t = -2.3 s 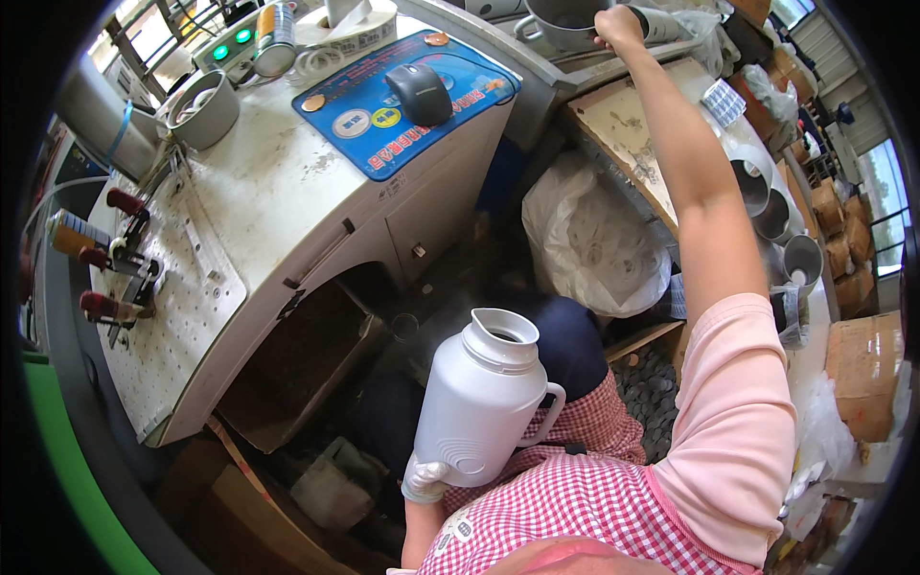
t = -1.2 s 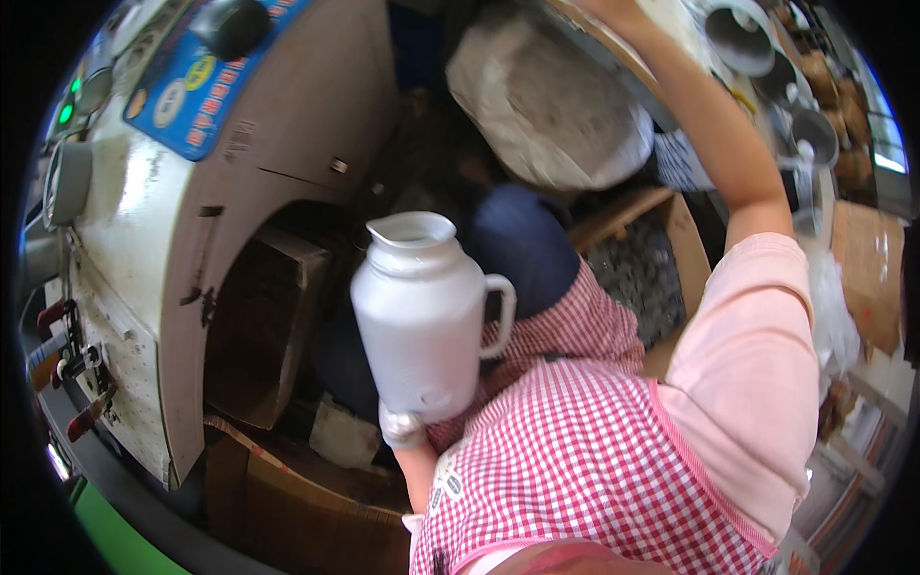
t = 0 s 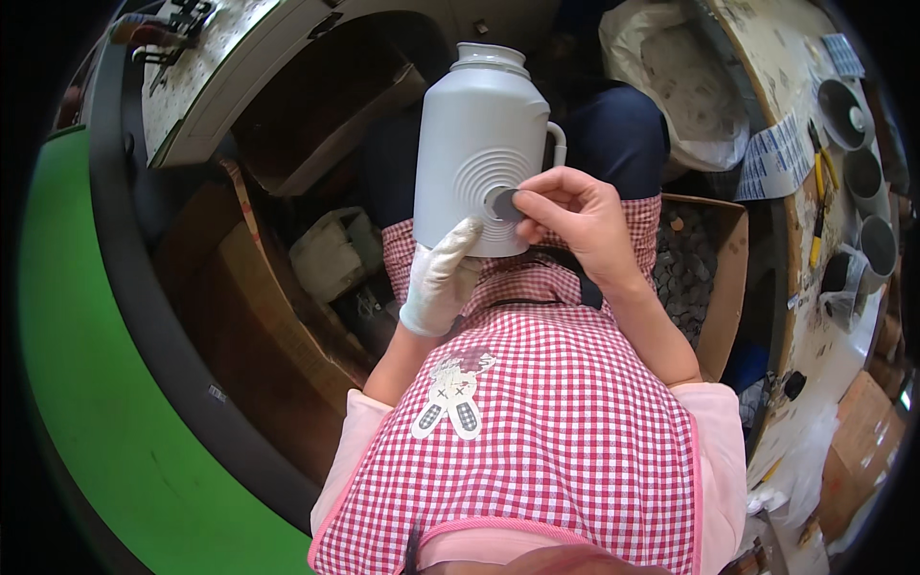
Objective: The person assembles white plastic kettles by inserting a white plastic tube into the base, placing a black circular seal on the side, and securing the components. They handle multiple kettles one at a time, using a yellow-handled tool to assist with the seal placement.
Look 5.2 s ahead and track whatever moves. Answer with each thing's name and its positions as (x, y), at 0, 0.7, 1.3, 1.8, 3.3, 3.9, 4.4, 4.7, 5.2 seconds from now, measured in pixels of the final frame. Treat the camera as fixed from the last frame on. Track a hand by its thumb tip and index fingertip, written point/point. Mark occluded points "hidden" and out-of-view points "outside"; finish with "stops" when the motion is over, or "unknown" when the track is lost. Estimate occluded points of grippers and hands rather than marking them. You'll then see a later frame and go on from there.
white plastic kettle: (482, 155) (465, 157) (439, 146) (473, 145) (423, 166) (499, 147) (535, 169) (229, 139) (117, 44)
black circular seal: (507, 206) (487, 213) (439, 189) (435, 168) (458, 165) (466, 199) (473, 234) (263, 185) hidden
yellow-handled knife: (818, 230) (818, 230) (818, 230) (818, 230) hidden (637, 134) (680, 121) (811, 146) (816, 183)
left hand: (463, 225)/(476, 196) (476, 217)/(464, 190) (423, 201)/(420, 173) (448, 173)/(427, 144) (449, 190)/(456, 174) (455, 203)/(451, 174) (358, 184)/(360, 132) (219, 222)/(213, 188) unknown
right hand: (543, 194)/(537, 184) (493, 198)/(528, 204) (443, 185)/(489, 167) (595, 125)/(610, 110) (521, 218)/(464, 172) (628, 75)/(607, 55) (679, 51)/(645, 53) (802, 147)/(811, 144) (578, 99)/(577, 80)

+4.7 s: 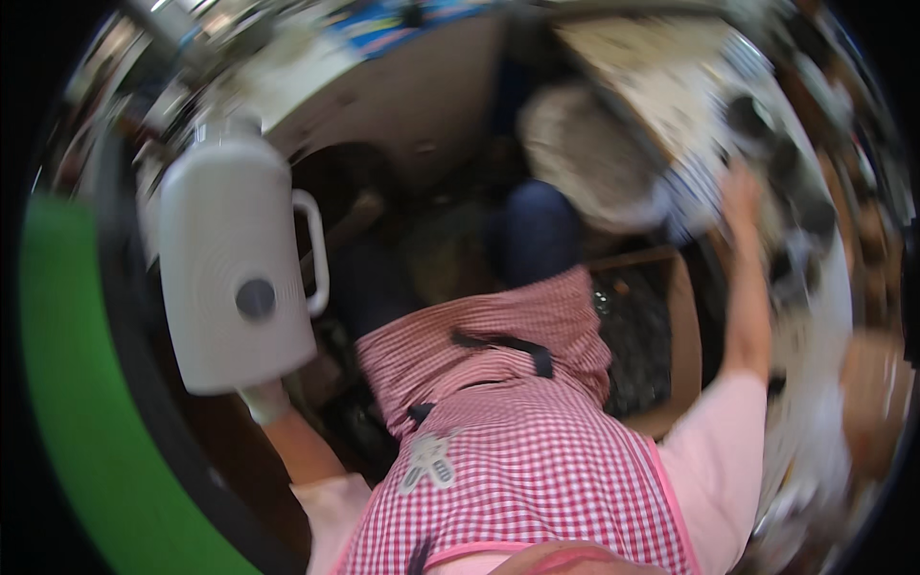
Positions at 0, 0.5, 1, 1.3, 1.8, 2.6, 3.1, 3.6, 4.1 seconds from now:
white plastic kettle: (234, 259) (125, 137) (146, 145) hidden hidden (140, 116) stops
white plastic kettle: hidden hidden hidden hidden (223, 355) (377, 327) (459, 343) (314, 324) (344, 358)
yellow-handled knife: (729, 167) (736, 199) (736, 199) (736, 199) (736, 199) (736, 199) (736, 199) (737, 173) (387, 322)
thin white plastic tube: hidden hidden hidden hidden (258, 361) (264, 346) (380, 258) (260, 392) (358, 383)
left hand: (221, 327)/(213, 297) (105, 148)/(104, 152) (121, 156)/(128, 156) (128, 156)/(128, 161) (245, 389)/(252, 378) (303, 376)/(295, 355) (402, 276)/(405, 267) (306, 372)/(284, 342) (375, 388)/(352, 361)
right hand: (721, 172)/(729, 164) (502, 204)/(499, 188) (491, 206)/(492, 199) (493, 202)/(494, 199) (503, 199)/(504, 193) (460, 201)/(426, 207) (599, 220)/(596, 205) (725, 175)/(722, 171) (408, 325)/(419, 309)

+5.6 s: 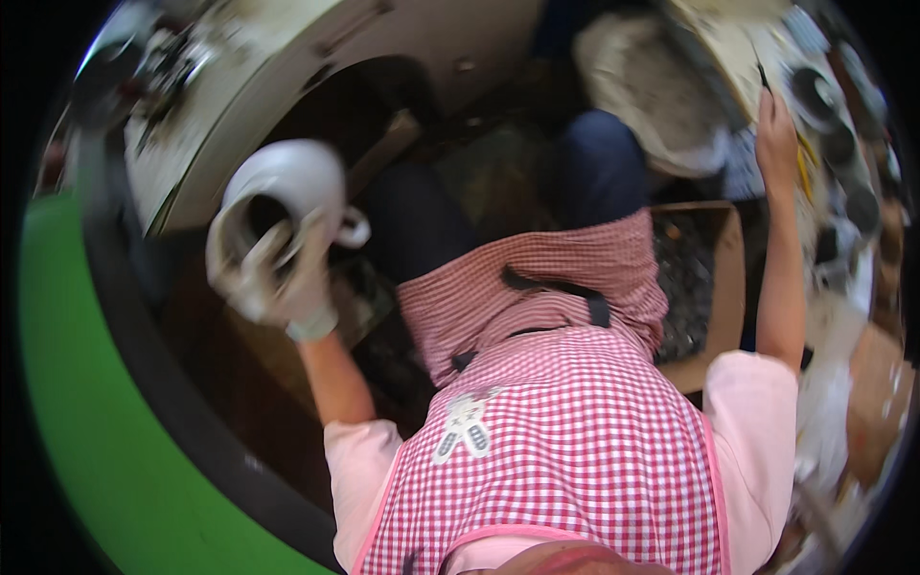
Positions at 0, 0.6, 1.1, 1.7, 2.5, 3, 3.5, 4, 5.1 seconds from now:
white plastic kettle: (109, 75) (109, 75) (109, 75) (109, 75) (109, 75) (109, 75) hidden outside hidden
white plastic kettle: (285, 201) (352, 252) (393, 251) (388, 284) (417, 243) (431, 202) (478, 215) (499, 207) (489, 216)
yellow-handled knife: (766, 86) (797, 164) stops
white plastic ring: hidden hidden (619, 105) (397, 288) hidden hidden hidden hidden hidden
left hand: (308, 210)/(276, 224) (283, 281)/(287, 284) (446, 288)/(308, 232) (462, 301)/(335, 247) (455, 279)/(364, 214) (369, 257)/(393, 210) (434, 270)/(453, 223) (439, 268)/(462, 227) (409, 261)/(422, 228)
right hand: (760, 91)/(753, 88) (660, 130)/(668, 131) (652, 107)/(642, 88) (454, 310)/(397, 293) (461, 272)/(469, 250) outside unknown

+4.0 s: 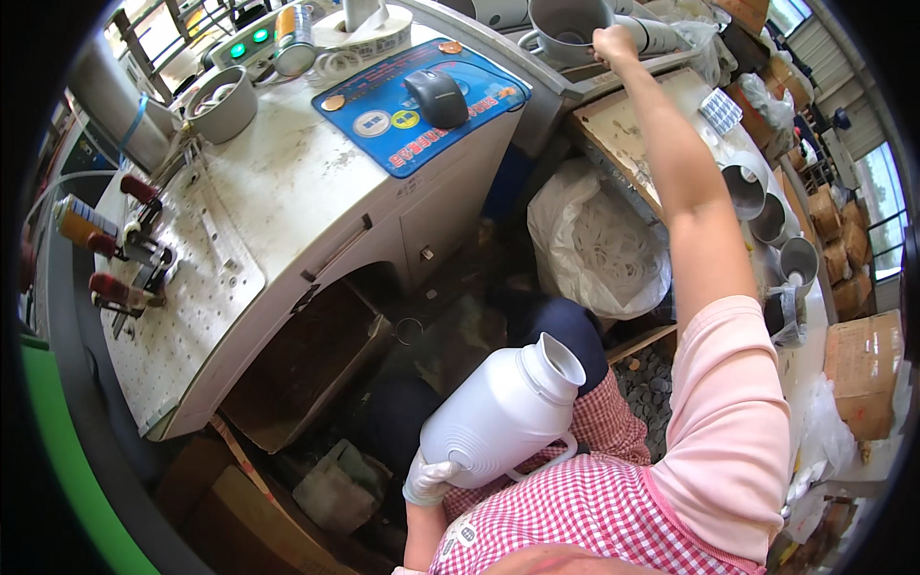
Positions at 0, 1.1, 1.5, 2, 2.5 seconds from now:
white plastic kettle: (500, 414) (474, 409) (479, 410) (468, 410) (478, 410)
black circular seal: hidden hidden hidden (639, 359) (511, 445)
left hand: (452, 469)/(460, 424) (419, 463)/(419, 426) (444, 474)/(446, 442) (437, 468)/(441, 433) (494, 462)/(487, 435)
right hand: (596, 31)/(594, 45) (643, 371)/(643, 373) (610, 384)/(611, 374) (641, 361)/(638, 359) (520, 440)/(516, 433)

